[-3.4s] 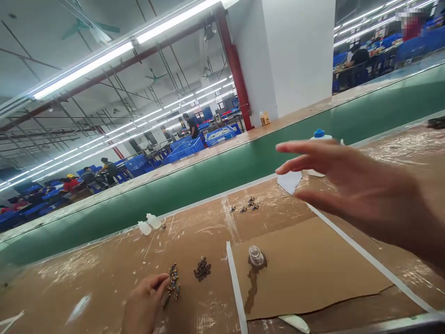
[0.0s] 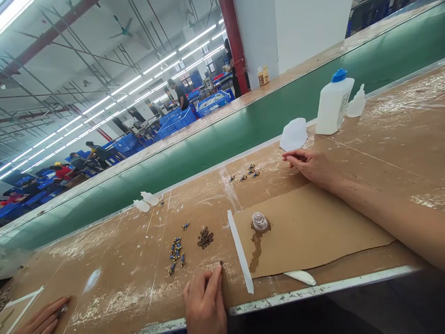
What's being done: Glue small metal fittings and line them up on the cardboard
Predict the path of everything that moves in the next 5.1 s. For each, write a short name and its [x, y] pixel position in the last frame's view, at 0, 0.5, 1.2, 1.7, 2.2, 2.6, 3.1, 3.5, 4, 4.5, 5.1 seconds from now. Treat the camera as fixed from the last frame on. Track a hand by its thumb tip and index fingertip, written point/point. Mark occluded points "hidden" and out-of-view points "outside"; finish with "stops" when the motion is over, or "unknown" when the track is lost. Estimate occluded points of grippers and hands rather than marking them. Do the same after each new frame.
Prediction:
small blue and gold fitting: [183, 260] [183, 260] [183, 258] [206, 258] [221, 254] [247, 222] [273, 208] [276, 207] [279, 208] [227, 245] [226, 258]
left hand: [221, 283]/[226, 265] [205, 284]/[208, 268] [185, 254]/[187, 251] [196, 257]/[194, 254] [216, 254]/[207, 253] [240, 225]/[229, 220] [261, 209]/[255, 212] [263, 208]/[259, 212] [267, 208]/[262, 213] [224, 246]/[210, 244] [223, 258]/[211, 262]

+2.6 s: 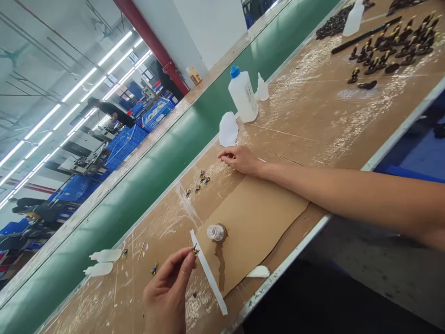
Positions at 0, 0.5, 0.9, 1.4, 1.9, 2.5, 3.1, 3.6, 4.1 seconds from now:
small blue and gold fitting: [195, 250] [213, 226] [216, 222] [218, 222] [186, 285] [192, 296] stops
left hand: [192, 256]/[186, 251] [207, 228]/[205, 231] [210, 225]/[210, 229] [213, 224]/[212, 229] [185, 286]/[174, 288] [191, 296]/[184, 305] [192, 295]/[187, 304] [194, 293]/[185, 304] [195, 292]/[188, 302]

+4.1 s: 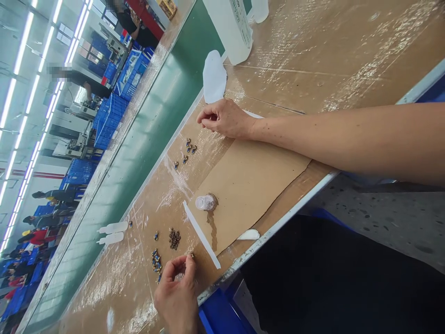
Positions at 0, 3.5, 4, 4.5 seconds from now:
small blue and gold fitting: [191, 256] outside outside [172, 238]
tiny brown round cap: [193, 254] outside outside hidden
right hand: [205, 118]/[202, 124] outside outside [222, 189]/[210, 184]

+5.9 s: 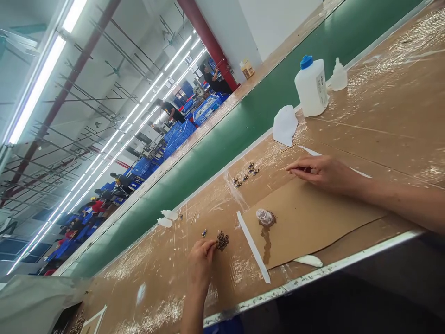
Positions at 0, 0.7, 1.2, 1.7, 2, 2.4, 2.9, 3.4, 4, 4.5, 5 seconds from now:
small blue and gold fitting: [204, 233] [204, 233] [204, 233] [204, 233] [204, 233] [204, 233] [204, 233] [204, 233] [202, 232] [210, 237] [234, 220]
left hand: [214, 243]/[218, 244] [217, 250]/[220, 248] [222, 272]/[230, 262] [224, 275]/[232, 263] [226, 280]/[234, 267] [222, 280]/[228, 267] [227, 275]/[234, 263] [200, 244]/[204, 241] [206, 228]/[204, 231] [210, 241]/[205, 236] [236, 228]/[228, 221]

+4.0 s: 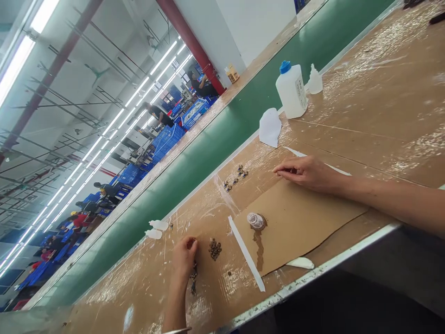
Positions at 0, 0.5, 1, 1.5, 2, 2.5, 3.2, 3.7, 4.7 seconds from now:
small blue and gold fitting: [194, 241] [202, 247] [229, 225] [259, 211] [261, 209] [265, 207] [225, 272] [228, 271] [221, 276]
left hand: [198, 237]/[196, 240] [202, 252]/[196, 247] [227, 236]/[219, 229] [250, 217]/[244, 217] [253, 213]/[248, 215] [256, 213]/[252, 217] [222, 277]/[215, 276] [225, 276]/[219, 275] [221, 282]/[219, 278]

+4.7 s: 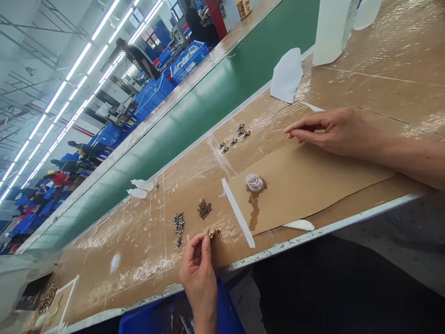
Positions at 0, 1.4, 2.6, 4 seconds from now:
small blue and gold fitting: [210, 235] [215, 237] [216, 231] [218, 228]
left hand: [208, 239]/[206, 236] [213, 239]/[210, 237] [219, 231]/[212, 233] [220, 229]/[214, 232]

